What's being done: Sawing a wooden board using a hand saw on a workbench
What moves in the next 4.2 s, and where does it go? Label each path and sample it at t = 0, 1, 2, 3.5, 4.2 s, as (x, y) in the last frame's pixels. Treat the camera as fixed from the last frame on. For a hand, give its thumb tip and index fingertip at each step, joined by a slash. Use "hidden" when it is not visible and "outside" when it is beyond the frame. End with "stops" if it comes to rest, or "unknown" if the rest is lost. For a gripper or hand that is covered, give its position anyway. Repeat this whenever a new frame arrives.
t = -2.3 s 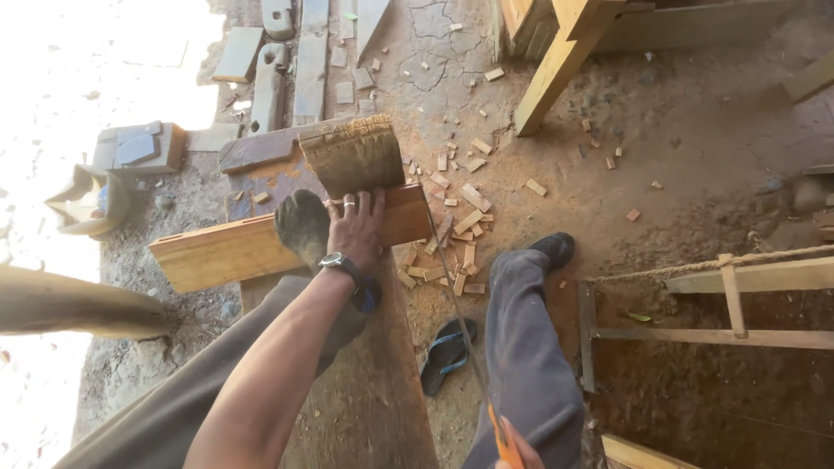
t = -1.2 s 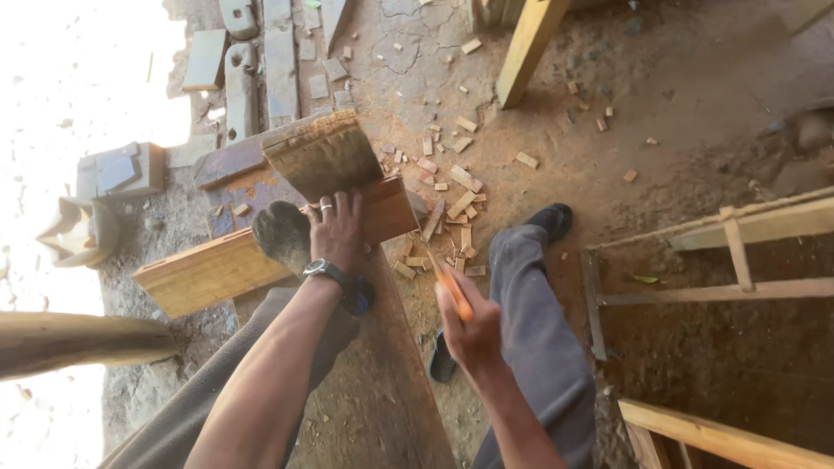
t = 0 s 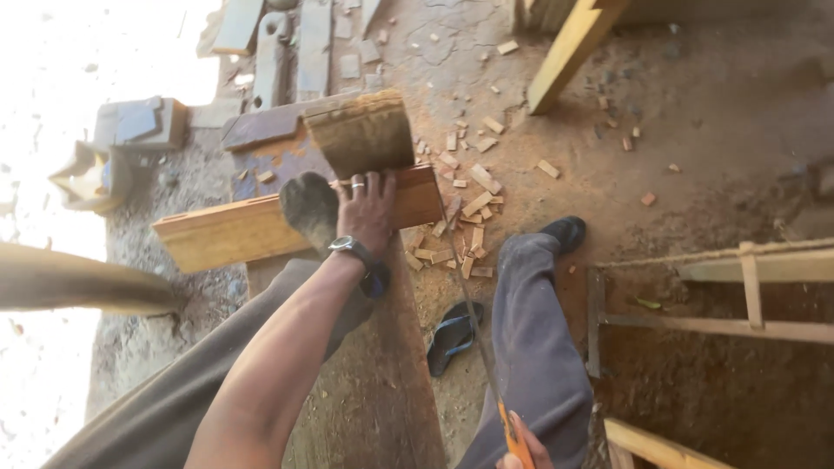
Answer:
hand saw with orange handle: hidden hidden (450, 230) hidden (460, 381)
left hand: (386, 228)/(390, 174) (381, 226)/(386, 173) (380, 203)/(386, 178) (281, 247)/(262, 180) (261, 272)/(232, 211)

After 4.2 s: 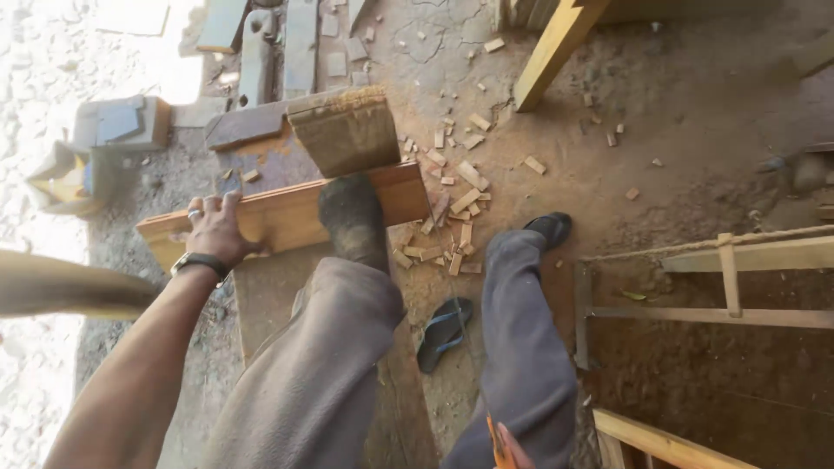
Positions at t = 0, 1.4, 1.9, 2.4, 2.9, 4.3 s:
hand saw with orange handle: (472, 358) (471, 321) (447, 237) (437, 198) (467, 292) (451, 258)
right hand: (499, 447)/(494, 424) (508, 423)/(503, 400) (475, 327)/(475, 302) (461, 271)/(460, 253) (503, 391)/(499, 367) (477, 339)/(479, 316)

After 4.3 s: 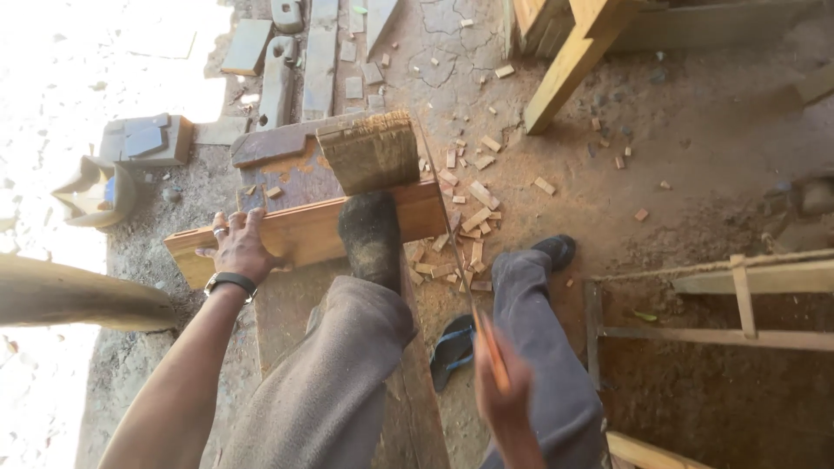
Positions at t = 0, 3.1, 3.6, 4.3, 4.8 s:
hand saw with orange handle: (459, 264) (453, 248) (490, 361) (482, 360) (468, 281)
left hand: (292, 266)/(264, 209) (302, 241)/(282, 208) (300, 263)/(276, 212) (295, 270)/(272, 212) (293, 268)/(268, 212)
right hand: (483, 343)/(486, 321) (481, 320)/(478, 285) (513, 428)/(509, 406) (508, 455)/(513, 422) (482, 373)/(488, 344)

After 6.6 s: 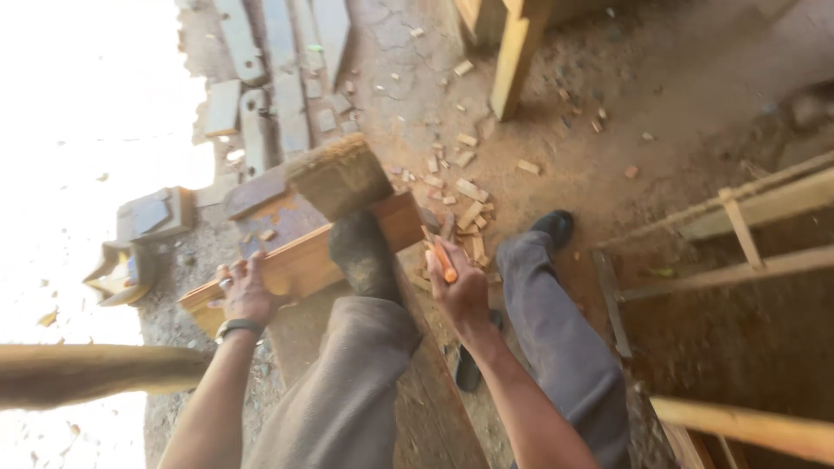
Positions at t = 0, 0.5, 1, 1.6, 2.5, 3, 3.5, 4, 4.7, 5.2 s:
hand saw with orange handle: (414, 208) (434, 212) (422, 201) (503, 335) (440, 237) (445, 251) (450, 266) (417, 210) (425, 218) (438, 234)
left hand: (295, 299)/(266, 250) (304, 294)/(277, 250) (307, 310)/(287, 248) (295, 310)/(280, 250) stops
right hand: (430, 254)/(437, 235) (462, 257)/(463, 246) (455, 249)/(457, 254) (557, 423)/(561, 399) (478, 313)/(478, 289) unknown

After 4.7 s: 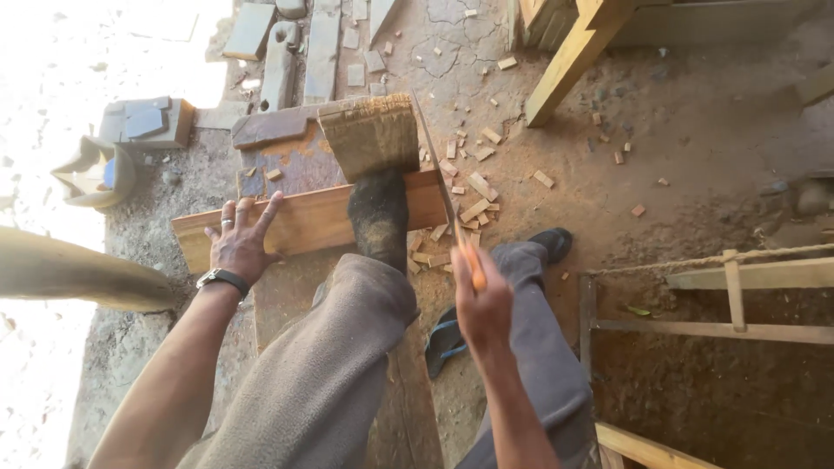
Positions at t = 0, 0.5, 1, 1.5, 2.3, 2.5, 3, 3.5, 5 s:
hand saw with orange handle: (444, 195) (452, 216) (483, 345) (465, 259) (452, 211) (449, 200) (483, 317) (471, 287) (481, 319)
right hand: (459, 262)/(457, 261) (470, 287)/(472, 267) (514, 433)/(508, 409) (488, 369)/(491, 339) unknown

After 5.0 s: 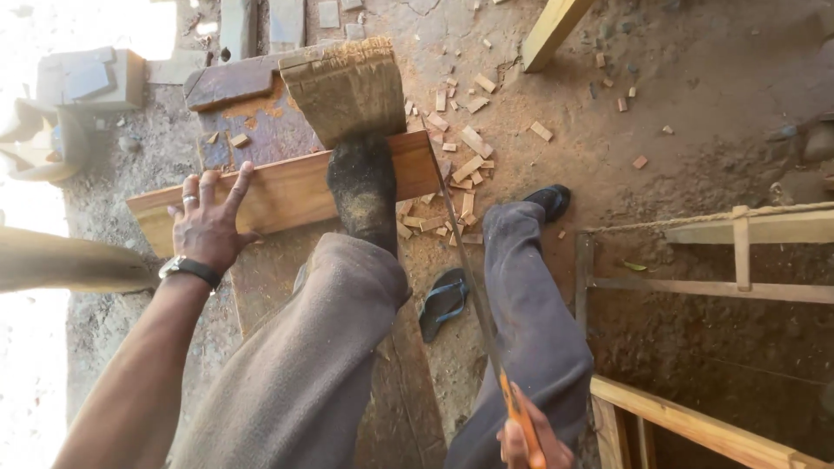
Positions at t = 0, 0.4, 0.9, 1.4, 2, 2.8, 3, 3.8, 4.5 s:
hand saw with orange handle: (478, 300) (451, 211) (446, 154) (460, 261) (435, 168) (446, 221) (476, 300) (457, 238) (446, 219)
right hand: (510, 413)/(512, 402) (460, 284)/(468, 254) (450, 217)/(453, 198) (483, 372)/(488, 357) (465, 234)/(464, 207) (475, 303)/(478, 278) (517, 421)/(512, 387) (495, 341)/(491, 317) (476, 320)/(477, 297)

